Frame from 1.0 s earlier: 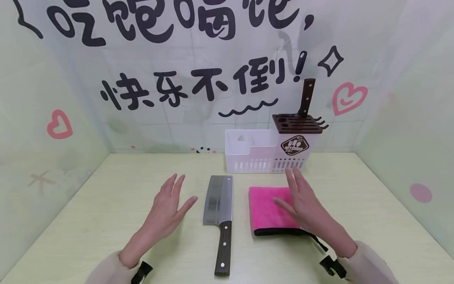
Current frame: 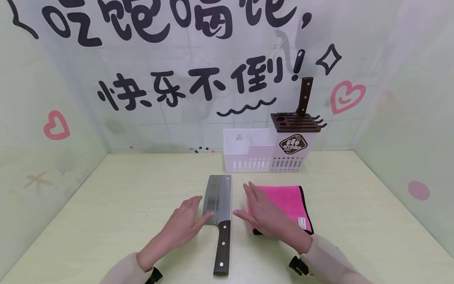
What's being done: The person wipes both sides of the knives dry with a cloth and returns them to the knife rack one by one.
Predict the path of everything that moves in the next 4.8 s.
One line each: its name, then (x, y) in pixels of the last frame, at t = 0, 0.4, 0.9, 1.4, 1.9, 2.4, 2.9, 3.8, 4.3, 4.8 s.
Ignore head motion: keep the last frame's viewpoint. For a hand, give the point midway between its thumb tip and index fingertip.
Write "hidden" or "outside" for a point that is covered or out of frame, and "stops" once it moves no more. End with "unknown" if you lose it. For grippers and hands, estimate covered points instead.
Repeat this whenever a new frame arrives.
steel cleaver with dark wooden handle: (219, 211) (219, 211) (219, 211) (219, 211) (219, 212) (219, 211) (218, 212) (219, 201) (220, 202) (223, 197)
left hand: (201, 204) (207, 211) (213, 225) (213, 234) (220, 245) (221, 243) (223, 243) (217, 227) (219, 227) (223, 228)
right hand: (234, 197) (224, 204) (220, 209) (220, 221) (219, 221) (219, 226) (222, 226) (214, 210) (217, 213) (223, 207)

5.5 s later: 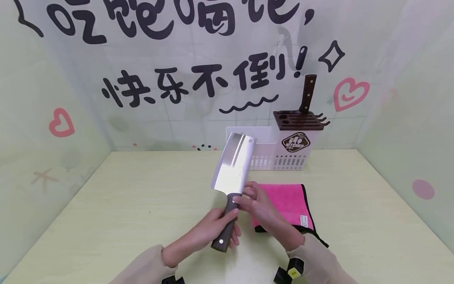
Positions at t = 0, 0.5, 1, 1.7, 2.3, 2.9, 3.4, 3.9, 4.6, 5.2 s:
steel cleaver with dark wooden handle: (231, 177) (233, 170) (235, 164) (235, 168) (231, 164) (225, 160) (225, 162) (225, 163) (225, 165) (229, 167)
pink cloth with black trim: (284, 205) (284, 205) (284, 205) (284, 205) (284, 205) (284, 205) (275, 196) (274, 195) (273, 179) (281, 154)
left hand: (233, 215) (234, 205) (234, 201) (235, 205) (229, 203) (221, 198) (221, 200) (221, 201) (220, 203) (222, 207)
right hand: (230, 192) (232, 183) (229, 182) (228, 186) (230, 183) (261, 215) (269, 217) (268, 210) (278, 188) (288, 164)

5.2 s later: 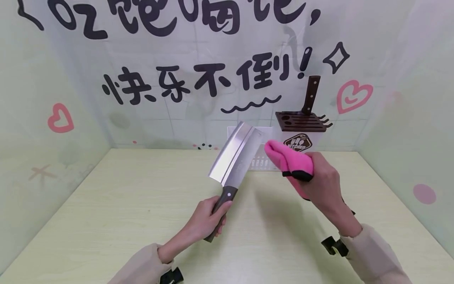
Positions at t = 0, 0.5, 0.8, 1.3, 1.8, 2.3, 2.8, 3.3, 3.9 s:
steel cleaver with dark wooden handle: (231, 168) (237, 174) (236, 175) (236, 175) (232, 174) (232, 168) (230, 169) (238, 173) (240, 175)
pink cloth with black trim: (290, 161) (277, 168) (269, 171) (267, 170) (258, 181) (254, 184) (257, 178) (269, 170) (281, 157)
left hand: (224, 208) (230, 213) (232, 216) (231, 217) (231, 216) (229, 215) (228, 212) (228, 214) (226, 217)
right hand: (290, 167) (274, 164) (259, 179) (252, 177) (242, 188) (238, 195) (239, 188) (252, 174) (265, 162)

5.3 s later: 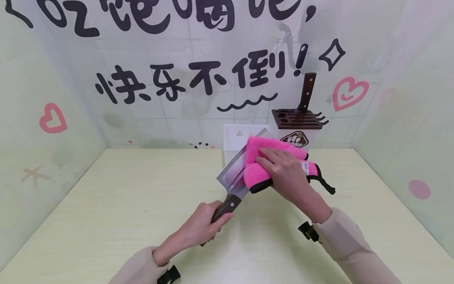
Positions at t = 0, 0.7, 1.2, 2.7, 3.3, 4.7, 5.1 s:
steel cleaver with dark wooden handle: (238, 175) (227, 175) (253, 145) (228, 174) (235, 174) stops
pink cloth with black trim: (269, 161) (256, 174) (247, 180) (255, 168) (265, 163) (279, 150) (280, 148)
left hand: (224, 217) (223, 213) (220, 213) (222, 212) (221, 214) (216, 214) (215, 214)
right hand: (252, 165) (238, 178) (229, 185) (240, 173) (249, 167) (265, 155) (268, 153)

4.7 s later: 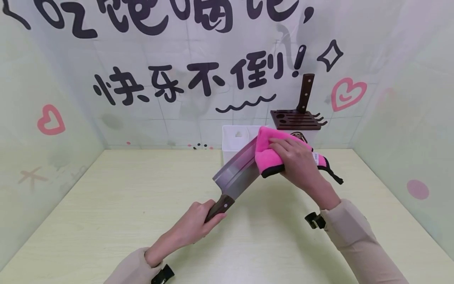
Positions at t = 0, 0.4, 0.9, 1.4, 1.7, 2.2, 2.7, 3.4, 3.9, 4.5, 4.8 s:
steel cleaver with dark wooden handle: (236, 177) (235, 176) (232, 174) (232, 172) (231, 172) (233, 171) (234, 170) (232, 168) (227, 168) (224, 168) (223, 168)
pink cloth with black trim: (277, 151) (279, 149) (279, 151) (280, 155) (279, 159) (277, 164) (273, 168) (262, 178) (256, 184) (252, 185) (251, 184)
right hand: (263, 156) (267, 154) (265, 158) (266, 162) (266, 166) (262, 170) (256, 175) (247, 183) (242, 190) stops

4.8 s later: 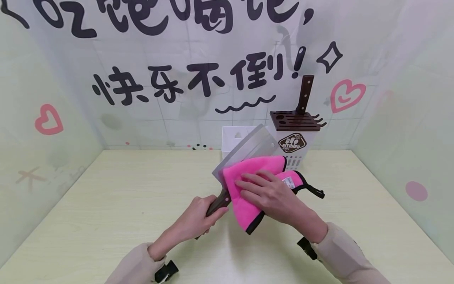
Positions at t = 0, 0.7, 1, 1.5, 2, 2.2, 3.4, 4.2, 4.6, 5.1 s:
steel cleaver with dark wooden handle: (222, 169) (224, 169) (225, 170) (229, 171) (232, 171) (234, 171) stops
pink cloth with black trim: (250, 185) (254, 181) (256, 179) (260, 175) (265, 171) (269, 168) (280, 157) (277, 157) (275, 158) (268, 165)
right hand: (239, 193) (239, 187) (242, 185) (246, 181) (250, 176) (254, 173) (266, 162) unknown

